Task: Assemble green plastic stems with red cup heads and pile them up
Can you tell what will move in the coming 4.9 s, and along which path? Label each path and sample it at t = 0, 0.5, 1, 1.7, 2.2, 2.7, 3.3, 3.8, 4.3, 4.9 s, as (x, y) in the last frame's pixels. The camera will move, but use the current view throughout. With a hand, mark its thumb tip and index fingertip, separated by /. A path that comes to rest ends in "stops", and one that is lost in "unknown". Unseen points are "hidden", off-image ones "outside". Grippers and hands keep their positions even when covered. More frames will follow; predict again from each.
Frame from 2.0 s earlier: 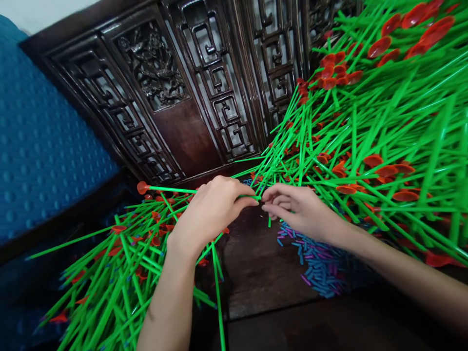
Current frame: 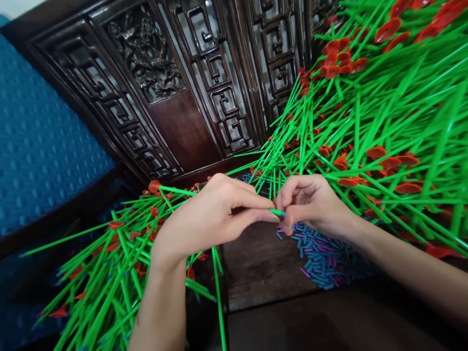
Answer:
green stem with red cup head: (215, 199) (235, 136) (250, 196) (258, 206) (235, 204) hidden hidden hidden hidden hidden
green stem with red cup head: hidden hidden hidden hidden hidden hidden hidden (245, 166) (222, 100) (231, 185)
left hand: (274, 216)/(281, 226) (254, 166)/(251, 148) (254, 162)/(259, 140) (267, 182)/(271, 165) (242, 170)/(247, 116) (153, 178)/(148, 180) (266, 211)/(265, 191) (265, 207)/(262, 202) (242, 166)/(245, 158) (229, 153)/(231, 139)
right hand: (280, 217)/(284, 208) (262, 221)/(259, 209) (261, 243)/(263, 245) (253, 236)/(260, 242) (250, 251)/(257, 251) (251, 242)/(257, 250) (256, 250)/(263, 257) (259, 250)/(266, 256) (264, 215)/(266, 222) (264, 224)/(277, 231)

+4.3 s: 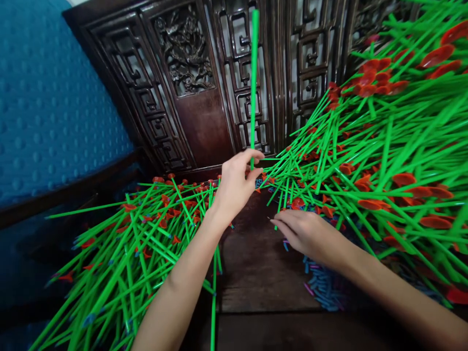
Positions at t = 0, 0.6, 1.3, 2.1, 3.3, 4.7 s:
green stem with red cup head: (254, 102) (250, 186) (216, 180) (223, 182) (211, 187) (218, 188)
small blue plastic plug: hidden hidden (280, 243) (275, 239) (277, 202) (285, 202)
left hand: (260, 170)/(265, 162) (254, 154)/(259, 141) (287, 186)/(287, 189) (285, 199)/(279, 204) (273, 195)/(274, 199) (279, 202)/(283, 209)
right hand: (274, 222)/(274, 229) (272, 231)/(284, 241) (282, 246)/(277, 249) (284, 241)/(274, 244) (279, 210)/(277, 206) (289, 203)/(286, 203)

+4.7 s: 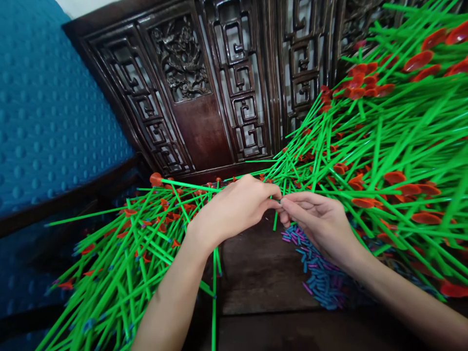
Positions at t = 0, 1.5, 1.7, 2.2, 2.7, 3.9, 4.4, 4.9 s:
green stem with red cup head: (216, 191) (215, 146) (243, 162) (273, 205) (274, 209) (274, 205) (229, 163) hidden
right hand: (284, 204)/(281, 204) (271, 235)/(267, 245) (259, 249)/(269, 259) (268, 251)/(273, 258) (261, 251)/(266, 251) (263, 253)/(268, 253) (261, 251)/(266, 253) (285, 226)/(293, 230)

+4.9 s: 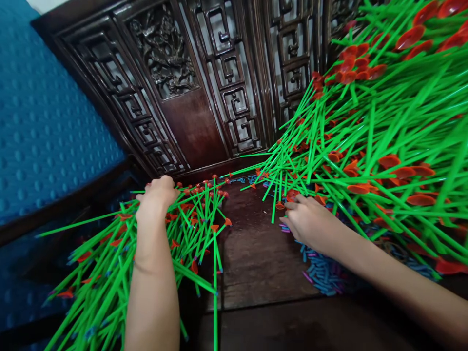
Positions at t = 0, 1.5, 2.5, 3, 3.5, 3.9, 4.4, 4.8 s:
green stem with red cup head: hidden (272, 183) (260, 165) (246, 139) (195, 151) (191, 172) (208, 174) (214, 178)
right hand: (283, 218)/(292, 221) (283, 225)/(283, 230) (282, 225)/(283, 231) (287, 227)/(278, 227) (284, 221)/(281, 223) (271, 215)/(273, 220) (281, 193)/(282, 188) (280, 193)/(282, 189)

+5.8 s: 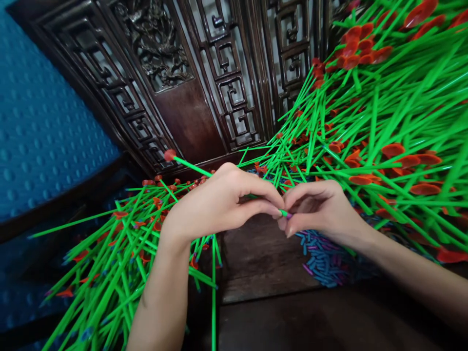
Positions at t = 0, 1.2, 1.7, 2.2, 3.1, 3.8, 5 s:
green stem with red cup head: (225, 183) (263, 168) (270, 192) (268, 192) (269, 187) (280, 187) hidden
left hand: (277, 208)/(291, 218) (264, 143)/(256, 98) (277, 154)/(286, 152) (274, 159)/(269, 168) (284, 159)/(261, 171) (279, 187)/(289, 130) (186, 185)/(187, 180)
right hand: (279, 225)/(284, 211) (257, 241)/(268, 240) (266, 236)/(269, 238) (260, 228)/(264, 228) (260, 231)/(264, 230) (263, 228)/(269, 227) (261, 245)/(261, 246)

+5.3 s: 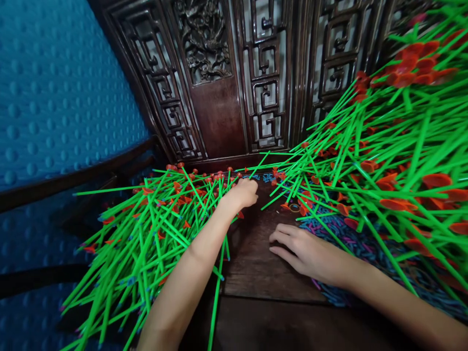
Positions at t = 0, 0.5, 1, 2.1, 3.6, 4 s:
green stem with red cup head: (254, 172) (236, 182) (260, 147) (288, 115) (244, 173) (244, 175)
left hand: (257, 198)/(253, 191) (251, 202)/(248, 195) (241, 174)/(249, 164) (260, 142)/(279, 125) (279, 185)/(280, 190) (279, 187)/(278, 193)
right hand: (271, 247)/(270, 250) (271, 248)/(270, 249) (274, 245)/(275, 250) (300, 230)/(287, 236) (302, 199)/(302, 197) (301, 201)/(300, 198)

